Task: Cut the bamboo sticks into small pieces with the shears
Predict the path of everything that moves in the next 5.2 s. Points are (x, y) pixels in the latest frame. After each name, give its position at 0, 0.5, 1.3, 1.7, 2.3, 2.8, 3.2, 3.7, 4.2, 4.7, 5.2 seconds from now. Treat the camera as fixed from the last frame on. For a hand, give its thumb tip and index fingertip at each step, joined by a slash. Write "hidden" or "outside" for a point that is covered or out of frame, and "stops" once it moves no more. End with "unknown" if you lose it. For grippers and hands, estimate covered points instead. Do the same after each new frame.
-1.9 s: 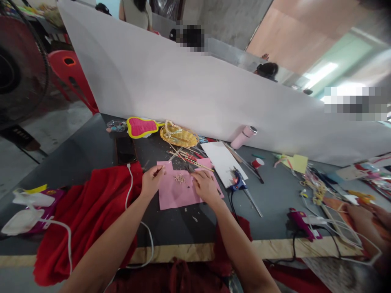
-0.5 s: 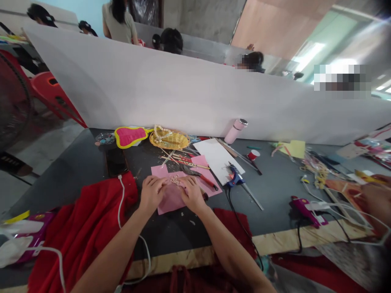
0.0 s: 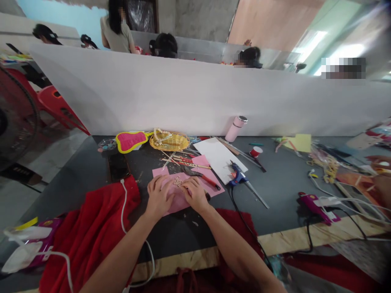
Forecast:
short bamboo stick: hidden (177, 191) (175, 186) (176, 185) (183, 183) (181, 186) (182, 184) (177, 189) (170, 189) (161, 187) (163, 186)
left hand: (172, 192)/(174, 181) (174, 191)/(177, 191) (168, 188)/(168, 184) (167, 186)/(169, 187) (111, 209)/(113, 200) (116, 206)/(127, 193) (114, 201)/(126, 191) (175, 195)/(180, 188) (167, 193)/(172, 187) (162, 189)/(165, 184) (163, 189)/(166, 184)
right hand: (182, 187)/(179, 189) (183, 189)/(178, 191) (187, 184)/(185, 185) (187, 185)/(184, 186) (186, 186)/(184, 188) (185, 187)/(182, 189) (185, 186)/(183, 188) (182, 191)/(178, 191) (190, 184)/(188, 193) (187, 183)/(182, 177) (186, 178)/(180, 176)

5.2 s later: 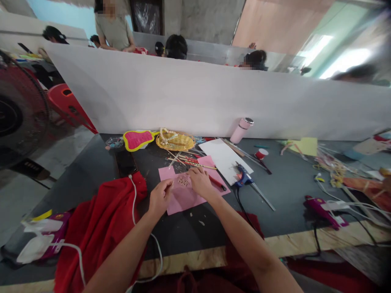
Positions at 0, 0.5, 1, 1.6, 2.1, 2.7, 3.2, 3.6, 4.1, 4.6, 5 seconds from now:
short bamboo stick: (170, 185) (171, 187) (181, 191) (182, 191) (182, 191) (182, 193) (182, 193) (181, 193) (181, 192) (181, 192) (177, 188)
left hand: (171, 188)/(173, 183) (173, 188)/(175, 182) (182, 193)/(184, 188) (183, 193)/(183, 194) (182, 193)/(182, 197) (182, 195)/(181, 199) (181, 195)/(183, 196) (180, 196)/(183, 195) (180, 195)/(181, 197) (179, 195)/(181, 197) (176, 190)/(177, 190)
right hand: (192, 178)/(187, 175) (187, 174)/(185, 177) (184, 186)/(183, 190) (185, 189)/(183, 192) (184, 191)/(182, 192) (185, 192)/(182, 193) (185, 192)/(184, 195) (185, 189)/(186, 195) (184, 190)/(185, 195) (184, 190)/(184, 195) (192, 183)/(188, 181)

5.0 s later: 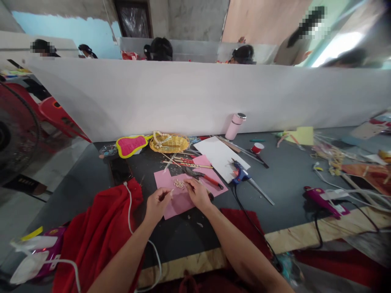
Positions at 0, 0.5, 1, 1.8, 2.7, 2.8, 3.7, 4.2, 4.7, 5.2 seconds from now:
red-handled pruning shears: (201, 177) (198, 176) (193, 179) (183, 186) (183, 189) stops
right hand: (187, 184)/(183, 183) (201, 187)/(203, 185) unknown

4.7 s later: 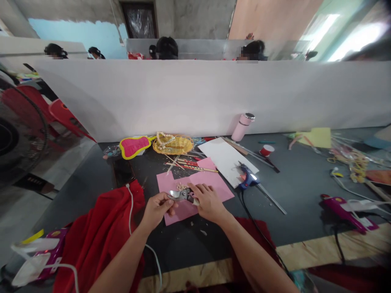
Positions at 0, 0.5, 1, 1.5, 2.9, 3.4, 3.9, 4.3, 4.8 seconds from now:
red-handled pruning shears: (187, 195) (186, 194) (186, 195) (186, 195) (191, 186) (191, 185) (189, 187) (189, 194) (188, 198)
right hand: (197, 200)/(189, 185) (195, 197)/(188, 188) (196, 199)/(188, 185) (194, 197)/(188, 188) (199, 192)/(195, 179) (199, 193)/(196, 179) (196, 197)/(194, 181) (201, 199)/(194, 184) (200, 202)/(192, 188)

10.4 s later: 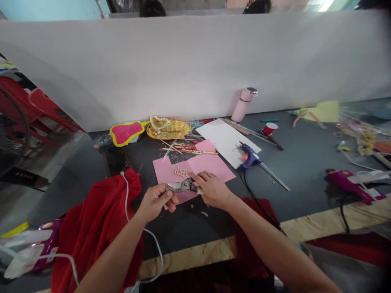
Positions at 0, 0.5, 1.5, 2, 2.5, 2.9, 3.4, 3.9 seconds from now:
red-handled pruning shears: (187, 186) (187, 188) (189, 186) (200, 167) (203, 165) (208, 166) (206, 165) (217, 150)
short bamboo stick: (170, 190) (170, 193) (170, 191) (170, 187) (178, 189) (183, 193) (174, 184) (167, 180)
left hand: (173, 191)/(175, 197) (173, 194)/(176, 199) (173, 192)/(172, 198) (170, 188)/(170, 194) (176, 191)/(178, 191) (177, 195)/(184, 193) (172, 189)/(173, 188) (169, 183)/(168, 181)
right hand: (200, 188)/(188, 173) (199, 190)/(187, 176) (203, 189)/(189, 173) (202, 174)/(205, 159) (206, 169)/(205, 168) (187, 194)/(186, 197) (211, 169)/(213, 169) (216, 160)/(218, 160)

